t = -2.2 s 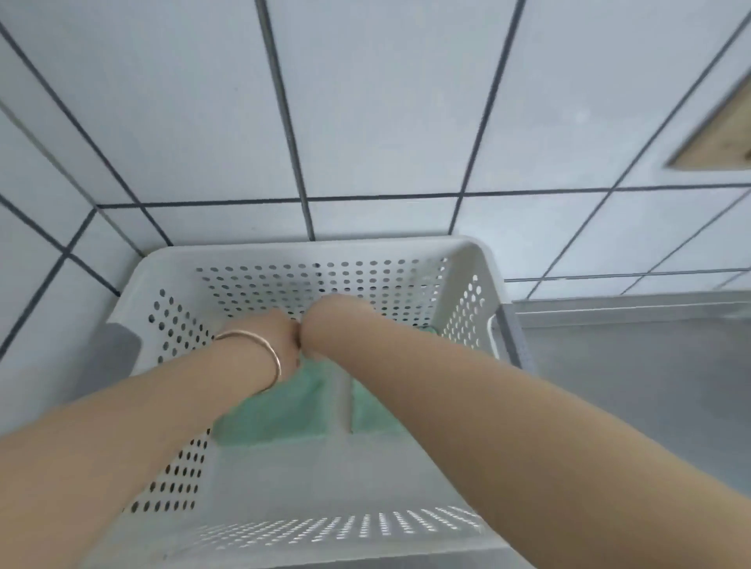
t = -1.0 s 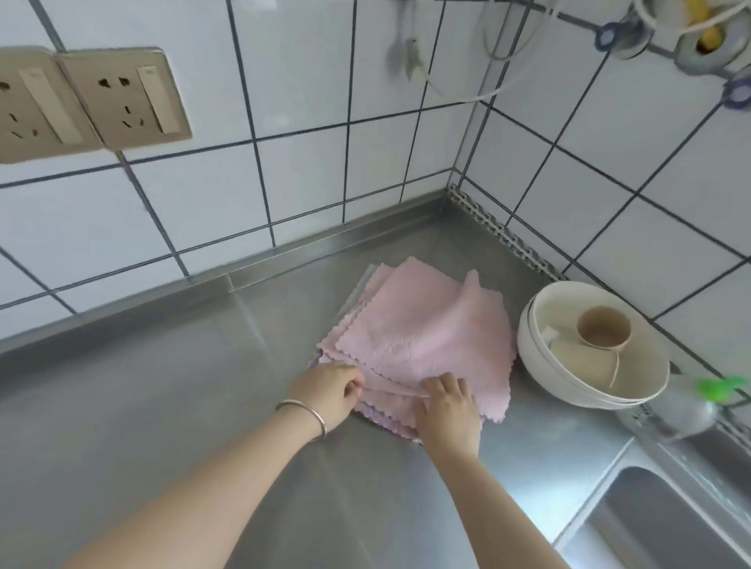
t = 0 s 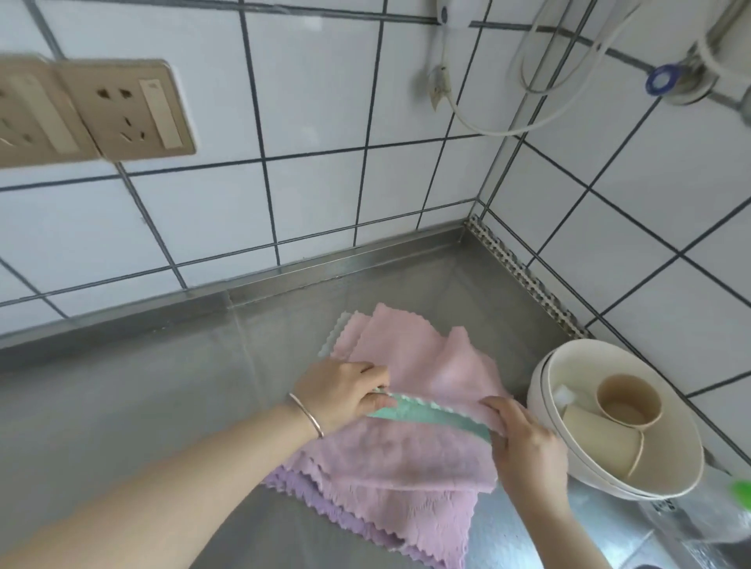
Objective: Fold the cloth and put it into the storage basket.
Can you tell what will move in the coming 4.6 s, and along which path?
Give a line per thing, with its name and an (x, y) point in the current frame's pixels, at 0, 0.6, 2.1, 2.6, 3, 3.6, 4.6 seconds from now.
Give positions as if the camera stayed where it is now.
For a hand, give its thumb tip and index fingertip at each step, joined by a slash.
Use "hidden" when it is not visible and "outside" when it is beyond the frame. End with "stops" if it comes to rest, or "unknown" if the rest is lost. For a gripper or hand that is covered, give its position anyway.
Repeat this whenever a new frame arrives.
pink and green cloth: (428, 370) outside outside outside outside outside outside
left hand: (392, 395)/(371, 394) outside outside outside outside outside outside
right hand: (503, 432)/(484, 407) (216, 257)/(215, 261) (146, 446)/(167, 451) (94, 489)/(108, 463) outside/(121, 532) outside outside

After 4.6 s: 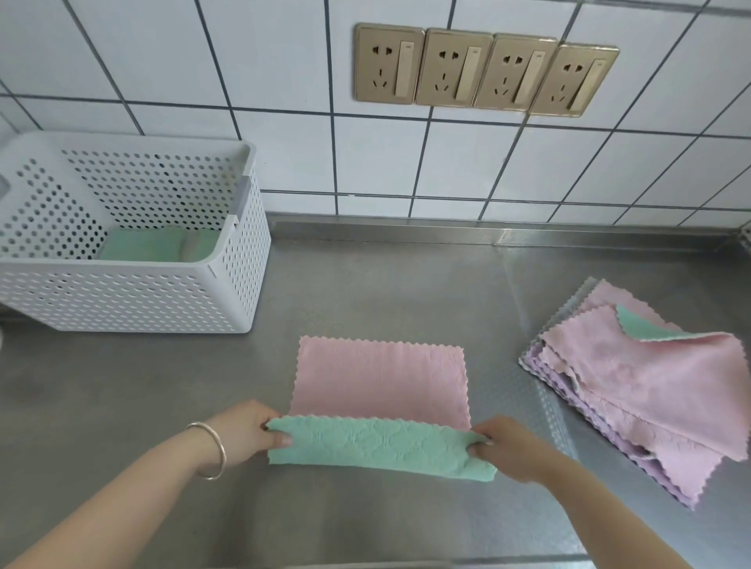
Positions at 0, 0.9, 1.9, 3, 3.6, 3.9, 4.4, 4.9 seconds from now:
pink and green cloth: (380, 417) (383, 384) (380, 382) (350, 368) (342, 374) (336, 376) stops
left hand: (289, 437)/(264, 442) (308, 344)/(301, 347) (344, 391)/(329, 374) (385, 350)/(377, 348) (314, 346)/(315, 350) (295, 351)/(295, 345) (293, 353)/(284, 340) (338, 388)/(325, 356)
right hand: (472, 448)/(486, 460) (459, 355)/(456, 359) (430, 412)/(454, 390) (393, 400)/(387, 391) (371, 449)/(359, 376) (366, 448)/(348, 380) (353, 421)/(345, 384) (344, 374)/(360, 353)

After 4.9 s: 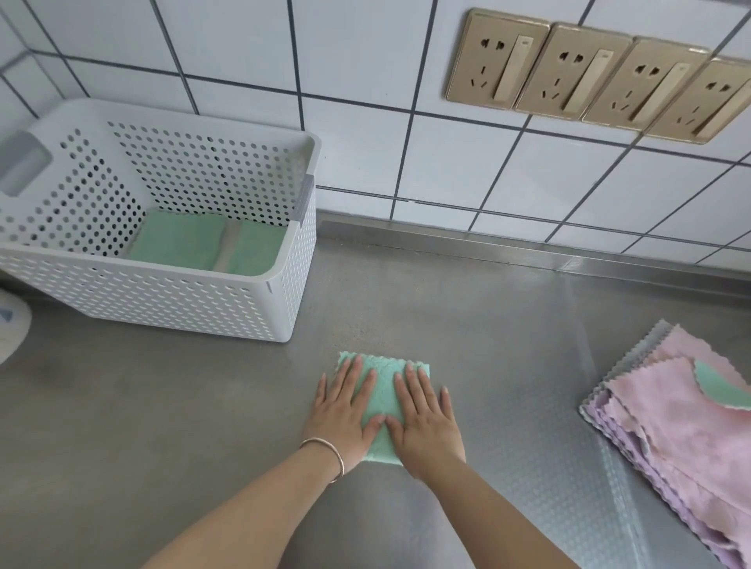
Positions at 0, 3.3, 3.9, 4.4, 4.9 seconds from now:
pink and green cloth: (692, 422) (692, 422) (715, 440) outside (728, 400)
left hand: (379, 417)/(365, 376) (449, 293)/(469, 284) (639, 422)/(642, 422) (749, 413)/(731, 415) outside
right hand: (389, 404)/(404, 378) (491, 265)/(496, 280) (667, 485)/(672, 474) outside outside

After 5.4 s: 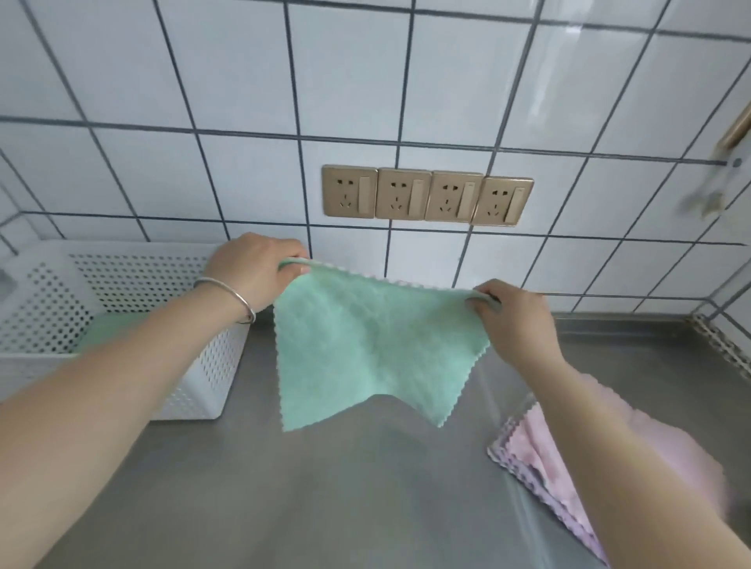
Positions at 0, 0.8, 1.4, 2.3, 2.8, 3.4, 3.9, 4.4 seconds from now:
pink and green cloth: (375, 340) (335, 452) (341, 459) (340, 450) (339, 452) (335, 445) (332, 491) (336, 474)
left hand: (308, 258)/(305, 260) outside/(244, 556) (272, 381)/(271, 389) (315, 542)/(316, 485) (264, 539)/(283, 504) (238, 503)/(258, 492) (240, 492)/(247, 494) (257, 440)/(247, 456)
right hand: (471, 295)/(470, 298) (409, 565)/(414, 562) (417, 402)/(413, 414) (356, 540)/(362, 489) (416, 529)/(400, 509) (434, 544)/(414, 531) (416, 482)/(420, 497) (414, 433)/(415, 443)

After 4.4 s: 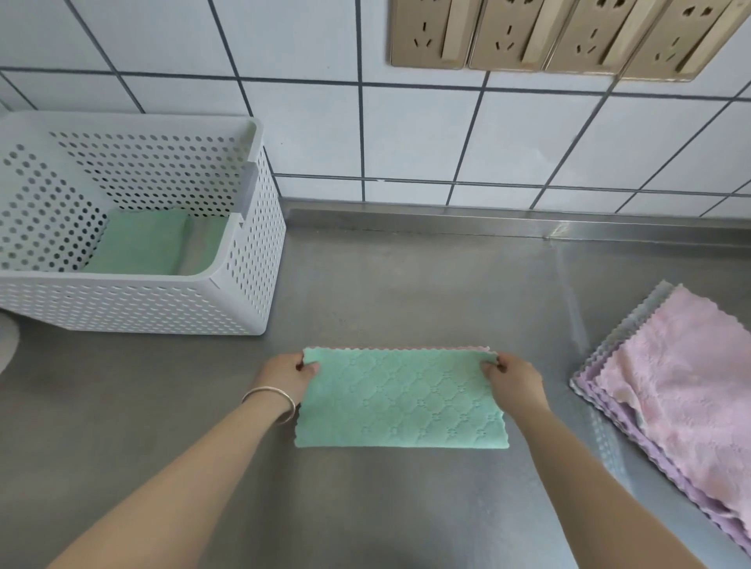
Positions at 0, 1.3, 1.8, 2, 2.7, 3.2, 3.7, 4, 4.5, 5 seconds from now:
pink and green cloth: (400, 398) (394, 395) (368, 391) (360, 385) (348, 392) (352, 389) (352, 389) (351, 393) (343, 377) (98, 133)
left hand: (314, 361)/(305, 376) (425, 425)/(421, 375) (404, 350)/(382, 376) (341, 350)/(346, 370) (306, 369)/(301, 364) (347, 400)/(335, 369) (347, 388)/(335, 355) (308, 397)/(291, 394) (300, 373)/(273, 372) (23, 122)/(24, 112)
right hand: (491, 363)/(488, 371) (482, 419)/(501, 417) (400, 424)/(387, 415) (366, 444)/(358, 382) (375, 469)/(360, 390) (356, 409)/(367, 388) (358, 406)/(366, 358) (389, 403)/(394, 366) (372, 382)/(386, 363) (138, 123)/(186, 51)

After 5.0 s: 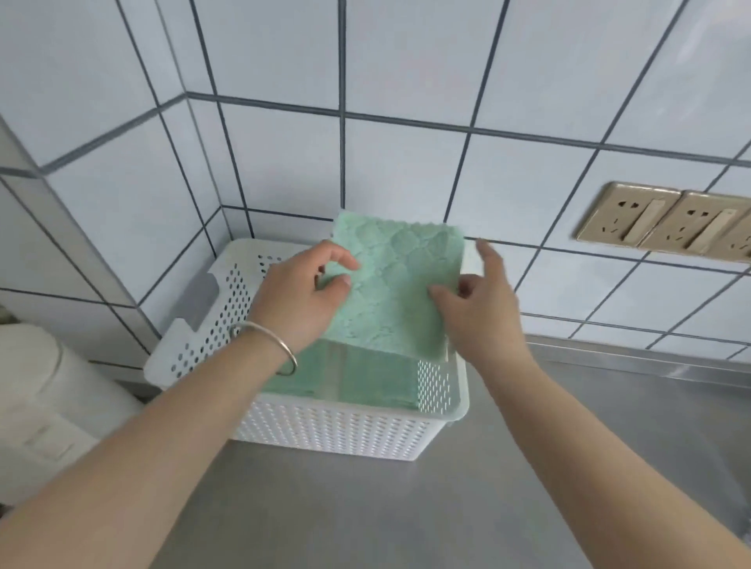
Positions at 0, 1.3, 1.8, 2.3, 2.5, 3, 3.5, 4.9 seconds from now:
pink and green cloth: (393, 285) (370, 353) hidden hidden hidden hidden hidden (408, 366)
left hand: (350, 275)/(362, 271) (355, 357)/(359, 344) unknown
right hand: (440, 284)/(478, 235) (392, 347)/(397, 342) unknown

